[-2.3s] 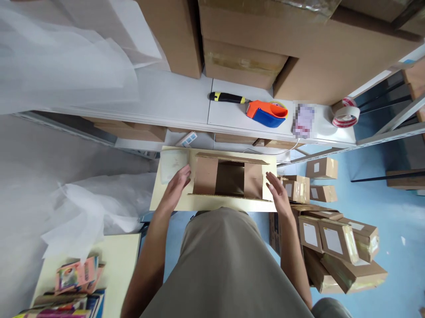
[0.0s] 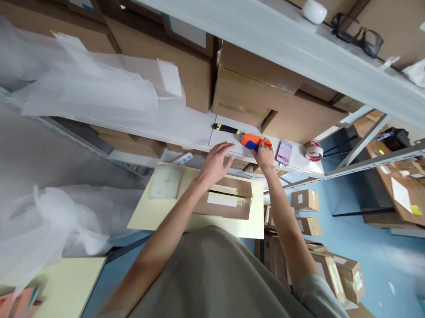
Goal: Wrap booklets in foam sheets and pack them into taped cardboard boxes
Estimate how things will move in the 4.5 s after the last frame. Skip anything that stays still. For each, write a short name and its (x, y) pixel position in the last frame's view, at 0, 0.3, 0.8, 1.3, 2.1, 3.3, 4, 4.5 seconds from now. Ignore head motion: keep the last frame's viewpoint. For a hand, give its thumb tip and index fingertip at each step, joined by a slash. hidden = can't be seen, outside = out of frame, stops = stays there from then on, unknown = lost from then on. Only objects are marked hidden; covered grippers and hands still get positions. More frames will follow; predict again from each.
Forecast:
small cardboard box with white labels: (224, 198) (224, 198) (224, 198) (224, 198) (224, 198) (202, 194) (208, 194) (216, 194)
orange and blue tape dispenser: (255, 143) (241, 158) (201, 184) (173, 201) (207, 195) (177, 185) (221, 192) (232, 198)
left hand: (236, 156)/(238, 145) (218, 176)/(219, 168) (189, 200)/(192, 200) (155, 190)/(166, 189) (169, 184)/(174, 188) (190, 197)/(191, 178) (196, 195)/(198, 184) (200, 189)/(197, 186)
right hand: (252, 148)/(257, 143) (235, 166)/(239, 162) (195, 201)/(200, 188) (183, 216)/(194, 204) (201, 196)/(223, 203) (169, 183)/(198, 191) (215, 190)/(238, 197) (225, 196)/(240, 199)

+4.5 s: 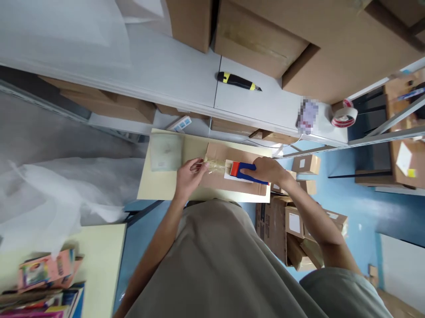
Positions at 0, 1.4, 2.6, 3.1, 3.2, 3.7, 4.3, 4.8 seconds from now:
small cardboard box with white labels: (229, 170) (236, 172) (235, 169) (219, 165) (219, 169) (217, 171) (214, 181) (228, 170)
orange and blue tape dispenser: (246, 172) (277, 182) (284, 172) (256, 185) (256, 185) (254, 168) (257, 182) (286, 133)
left hand: (209, 163)/(204, 159) (207, 160)/(204, 161) (204, 163)/(196, 155) (193, 190)/(189, 183) (191, 186)/(188, 183) (190, 153)/(192, 161) (173, 166)/(183, 169) (250, 135)/(250, 134)
right hand: (238, 171)/(254, 173) (279, 183)/(285, 185) (288, 173)/(279, 179) (257, 185)/(253, 191) (257, 183)/(255, 189) (256, 164)/(253, 174) (258, 181)/(252, 182) (284, 143)/(286, 139)

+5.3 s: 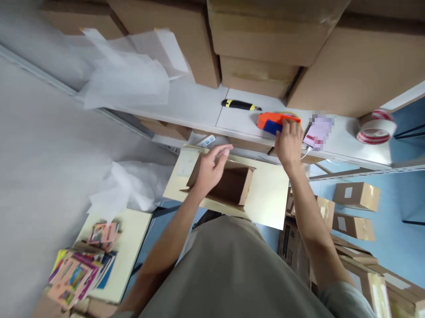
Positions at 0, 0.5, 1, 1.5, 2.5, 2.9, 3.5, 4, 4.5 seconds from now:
small cardboard box with white labels: (226, 183) (220, 183) (229, 183) (222, 181) (234, 184) (234, 184) (234, 184) (234, 184) (227, 181)
foam-wrapped booklet: (187, 163) (187, 163) (187, 163) (187, 163) (177, 161) (161, 156) (221, 171) (216, 171) (211, 160)
left hand: (227, 151)/(232, 149) (192, 177)/(189, 174) (183, 171)/(184, 171) (175, 165)/(173, 163) (176, 164)/(174, 161) (156, 165)/(156, 156) (201, 165)/(206, 166) (193, 164)/(205, 161) (198, 170)/(202, 160)
right hand: (280, 135)/(279, 121) (241, 191)/(242, 186) (260, 196)/(258, 192) (160, 173)/(163, 164) (191, 174)/(195, 171) (180, 180)/(191, 165) (226, 182)/(233, 176) (219, 184)/(229, 171) (229, 189)/(237, 179)

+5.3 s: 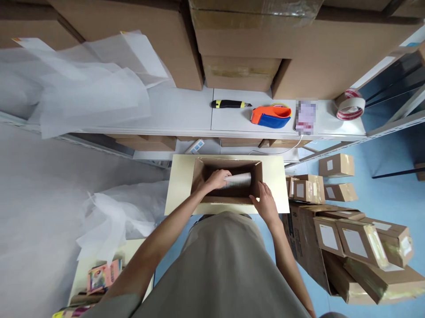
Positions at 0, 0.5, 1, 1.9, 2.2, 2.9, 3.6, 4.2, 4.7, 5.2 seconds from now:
foam-wrapped booklet: (236, 181) (235, 185) (227, 178) (227, 178) hidden hidden hidden hidden hidden hidden
left hand: (227, 183)/(232, 177) (224, 186)/(232, 179) (215, 193)/(216, 178) (217, 185)/(209, 168) (210, 171)/(202, 150) (202, 178)/(205, 175) (203, 179)/(204, 175) (200, 179)/(201, 180) (199, 180)/(200, 180) (223, 149)/(226, 139)
right hand: (252, 195)/(256, 181) (253, 195)/(256, 182) (251, 190)/(250, 179) (244, 190)/(244, 180) (255, 182)/(262, 166) (252, 182)/(251, 174) (252, 179)/(255, 175) (252, 185)/(251, 181) (252, 185)/(250, 180) (267, 130)/(275, 114)

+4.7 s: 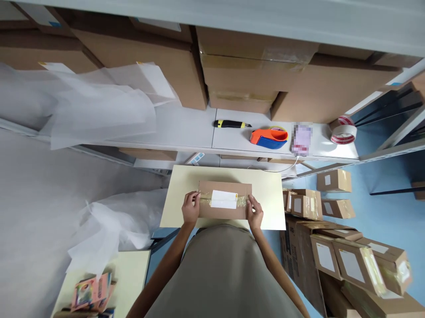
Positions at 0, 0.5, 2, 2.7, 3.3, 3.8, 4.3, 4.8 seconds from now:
orange and blue tape dispenser: (269, 138) (269, 137) (204, 214) (209, 213) (210, 202) (192, 202) (185, 204) (196, 203)
left hand: (198, 195)/(199, 194) (223, 169)/(226, 160) (172, 210)/(179, 210) (177, 206)/(185, 206) (179, 195)/(184, 200) (191, 193)/(195, 198) (196, 199)/(197, 193) (203, 201)/(206, 191)
right hand: (250, 202)/(248, 196) (265, 152)/(273, 137) (192, 228)/(205, 218) (191, 222)/(213, 221) (189, 209)/(215, 211) (171, 207)/(194, 210) (166, 209)/(186, 210) (178, 209)/(197, 210)

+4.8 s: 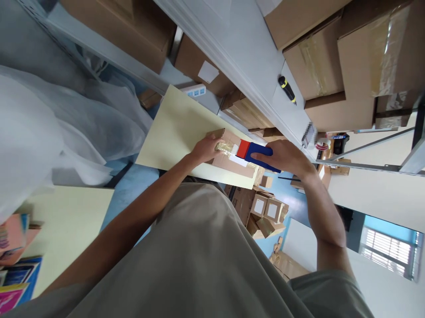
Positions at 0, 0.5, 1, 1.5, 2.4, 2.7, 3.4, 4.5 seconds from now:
small cardboard box with white labels: (232, 155) (235, 156) (243, 158) (244, 158) (245, 159) (243, 158) (243, 160) (229, 147)
orange and blue tape dispenser: (256, 155) (253, 160) (246, 161) (278, 174) (258, 165) (259, 165) (263, 165) hidden
left hand: (221, 152)/(224, 143) (219, 155)/(221, 144) (219, 145)/(215, 142) (216, 144)/(211, 142) (218, 144)/(212, 141) (217, 143)/(211, 143) (218, 149)/(215, 148) (192, 153)/(191, 146)
right hand: (249, 155)/(270, 162) (247, 161)/(257, 164) (245, 162)/(249, 160) (276, 174)/(280, 178) (258, 168)/(257, 170) unknown

